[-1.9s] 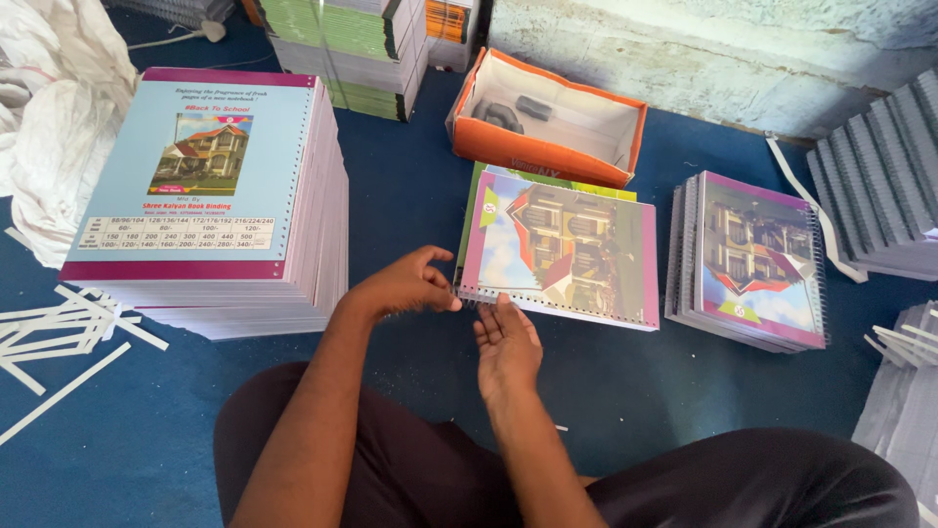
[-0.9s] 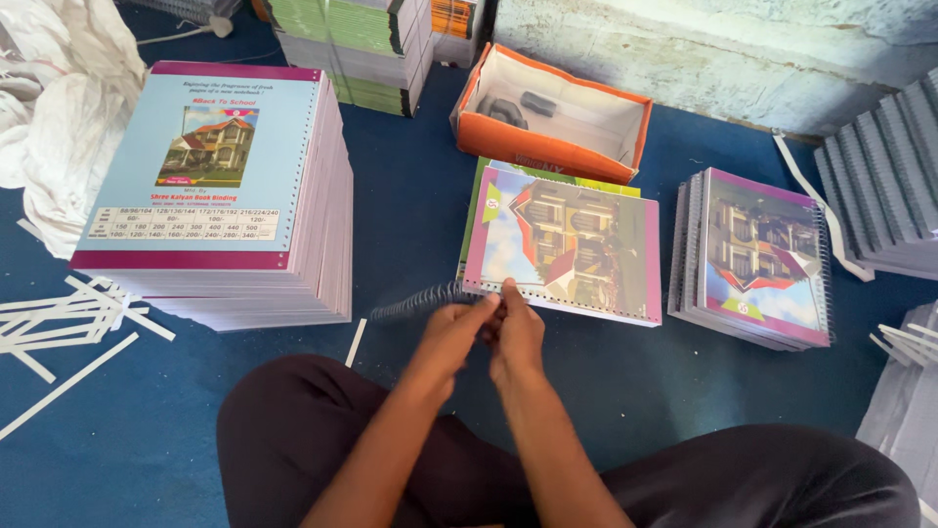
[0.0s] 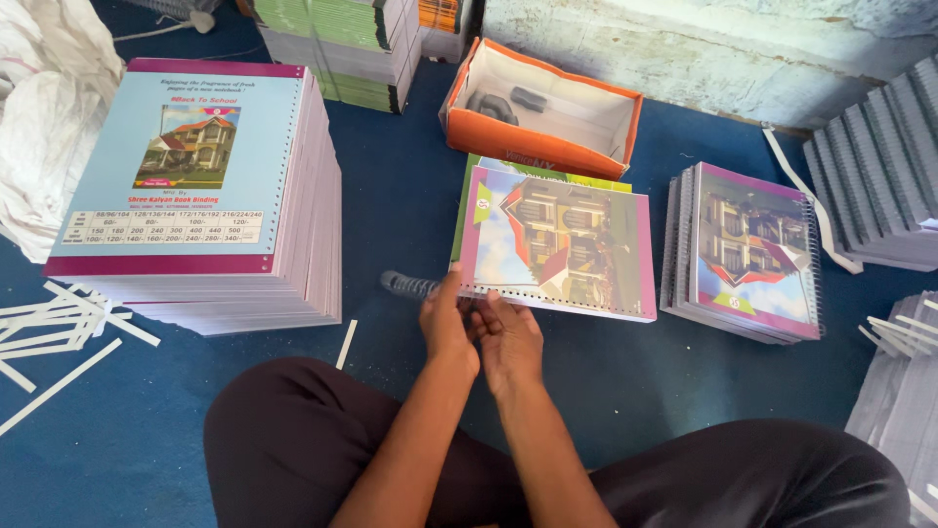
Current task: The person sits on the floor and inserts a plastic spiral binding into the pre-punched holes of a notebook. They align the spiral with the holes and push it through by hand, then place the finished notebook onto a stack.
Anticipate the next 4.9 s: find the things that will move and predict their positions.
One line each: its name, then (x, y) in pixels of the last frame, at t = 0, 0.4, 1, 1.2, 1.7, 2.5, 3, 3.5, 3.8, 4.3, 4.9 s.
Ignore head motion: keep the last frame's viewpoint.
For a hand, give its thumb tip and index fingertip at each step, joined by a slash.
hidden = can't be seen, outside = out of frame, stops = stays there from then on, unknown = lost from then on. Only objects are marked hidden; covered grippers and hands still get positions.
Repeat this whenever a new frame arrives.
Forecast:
left hand: (455, 273)/(461, 278) (464, 285)/(438, 289) (454, 294)/(432, 289) (460, 280)/(443, 288) (458, 294)/(446, 287) (453, 283)/(454, 287) (449, 276)/(462, 285) (457, 279)/(442, 287) (454, 288)/(454, 285) (460, 277)/(450, 291) (454, 287)/(445, 283)
right hand: (496, 293)/(500, 289) (503, 286)/(492, 291) (493, 288)/(488, 298) (495, 299)/(482, 297) (506, 291)/(491, 305) (513, 287)/(494, 297) (495, 295)/(499, 293) (496, 298)/(502, 285) (497, 288)/(499, 290) (509, 300)/(507, 307) (516, 293)/(509, 297)

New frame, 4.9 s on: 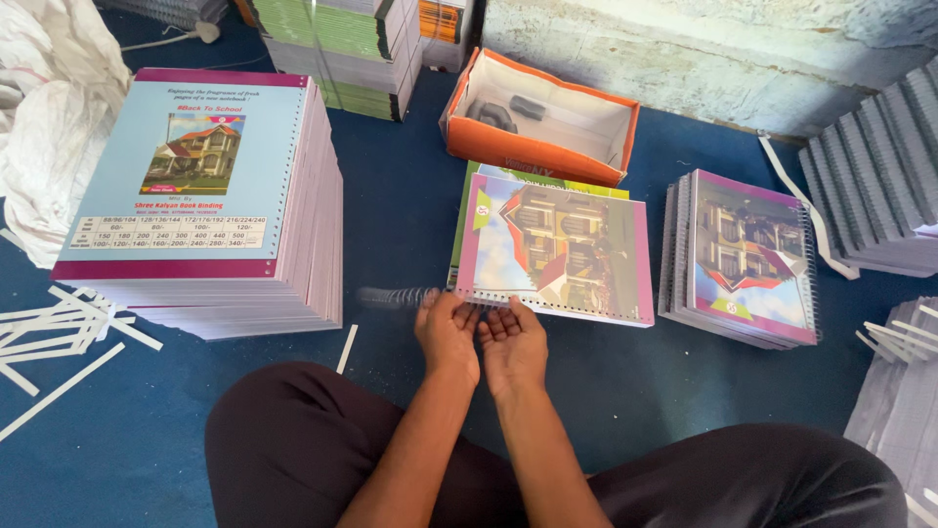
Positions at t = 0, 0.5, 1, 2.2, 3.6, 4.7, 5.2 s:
left hand: (457, 292)/(448, 287) (468, 276)/(453, 283) (470, 288)/(454, 277) (469, 279)/(446, 284) (449, 271)/(451, 283) (468, 278)/(445, 283) (456, 281)/(437, 275)
right hand: (518, 298)/(511, 302) (518, 299)/(507, 292) (508, 291)/(507, 294) (519, 296)/(505, 291) (506, 295)/(514, 286) (514, 286)/(503, 290) (535, 286)/(509, 301)

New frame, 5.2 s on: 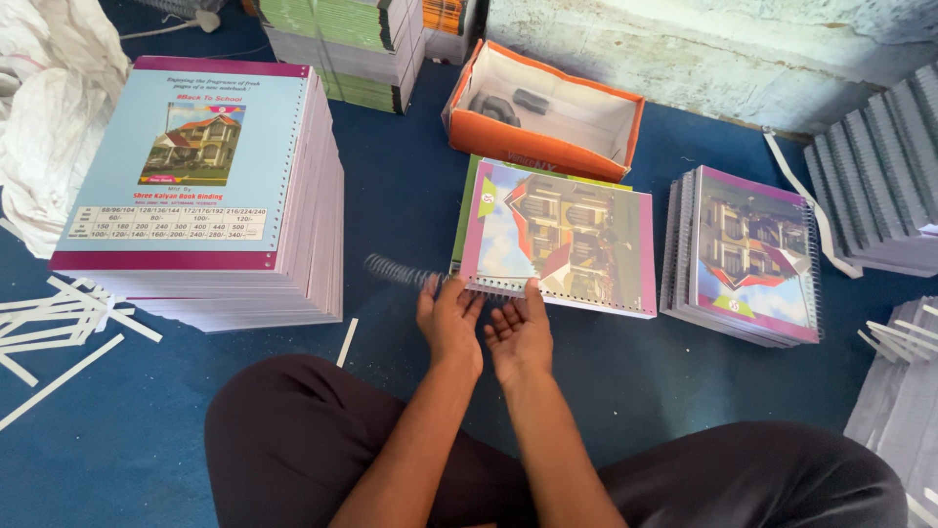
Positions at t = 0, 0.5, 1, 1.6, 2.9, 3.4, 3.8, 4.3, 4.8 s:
right hand: (537, 282)/(511, 297) (535, 287)/(518, 289) (536, 280)/(513, 292) (521, 279)/(518, 293) (543, 288)/(520, 291) (553, 284)/(523, 287) (534, 281)/(520, 293) (521, 283)/(521, 292) (516, 295)/(519, 284)

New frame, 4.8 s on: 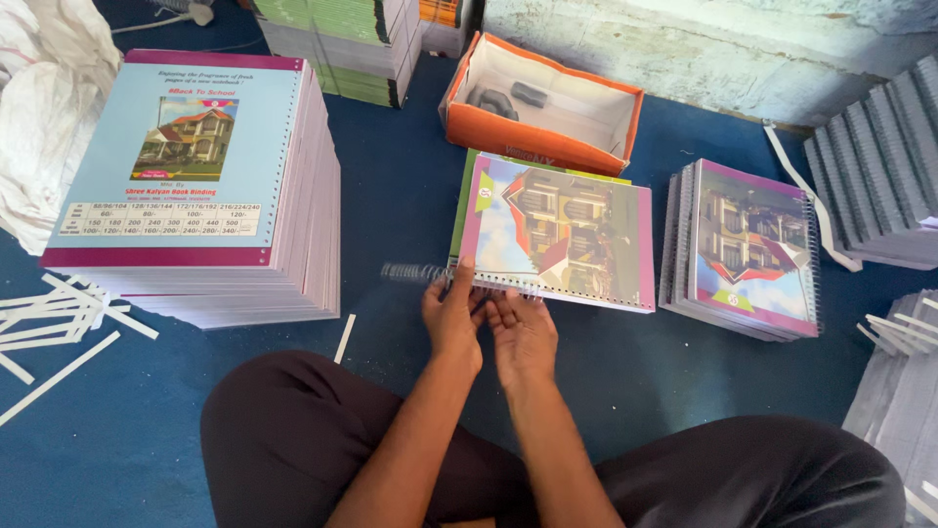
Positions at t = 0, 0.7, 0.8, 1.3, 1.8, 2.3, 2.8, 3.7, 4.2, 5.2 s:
clear plastic spiral coil: (454, 276) (453, 275) (454, 277) (455, 277) (458, 276) (466, 278) (465, 279) (474, 280) stops
right hand: (515, 291)/(518, 281) (519, 283)/(506, 289) (520, 278)/(504, 293) (544, 288)/(520, 292) (549, 282)/(524, 302) (547, 285)/(525, 295) (552, 280)/(528, 295) (524, 287)/(523, 289) (521, 289)/(521, 287) (554, 296)/(553, 301)

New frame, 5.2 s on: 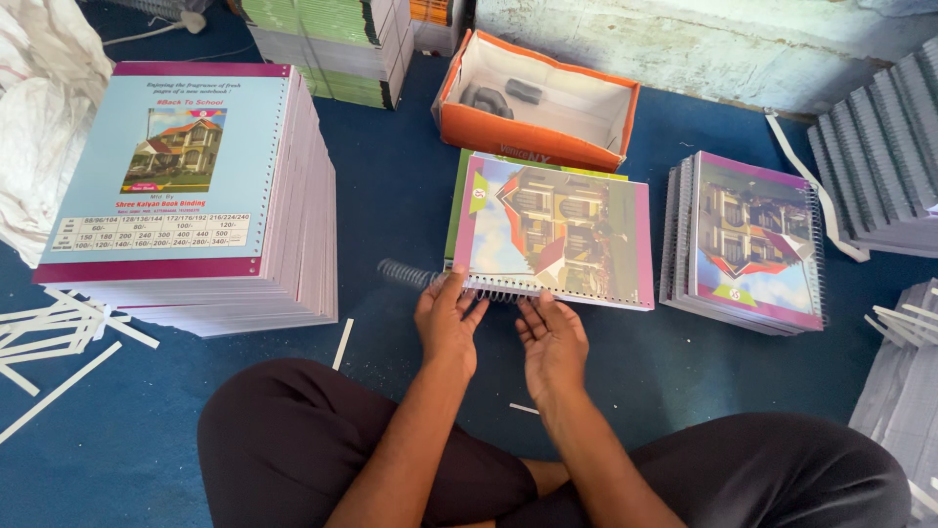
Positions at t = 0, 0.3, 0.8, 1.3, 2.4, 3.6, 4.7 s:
left hand: (459, 269)/(456, 274) (469, 275)/(463, 278) (468, 279)/(462, 270) (470, 267)/(464, 274) (468, 278)/(450, 281) (466, 270)/(456, 276) (470, 284)/(457, 269)
right hand: (548, 297)/(548, 302) (554, 288)/(538, 286) (552, 280)/(530, 291) (552, 287)/(527, 297) (533, 287)/(525, 284) (551, 291)/(531, 291) (559, 282)/(533, 293)

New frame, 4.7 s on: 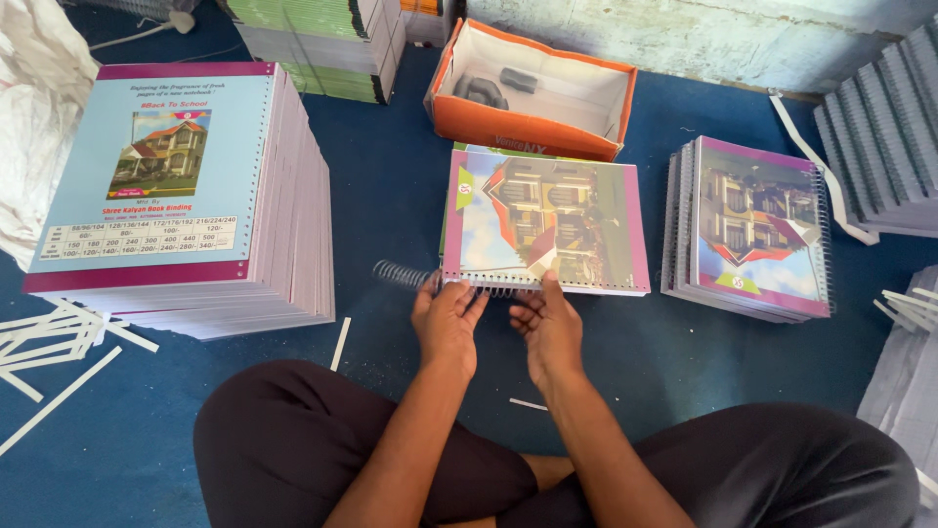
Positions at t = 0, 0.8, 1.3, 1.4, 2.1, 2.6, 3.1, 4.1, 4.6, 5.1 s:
left hand: (463, 281)/(450, 266) (469, 274)/(448, 276) (464, 270)/(455, 259) (463, 270)/(456, 252) (448, 264)/(440, 263) (449, 264)/(442, 265) (447, 267)/(442, 262) (455, 271)/(447, 268) stops
right hand: (552, 276)/(528, 289) (534, 277)/(524, 274) (532, 279)/(532, 276) (533, 279)/(531, 276) (532, 276)/(531, 280) (539, 276)/(530, 279) (529, 282)/(527, 281) (555, 278)/(543, 288) (557, 274)/(538, 272) (541, 275)/(532, 273)

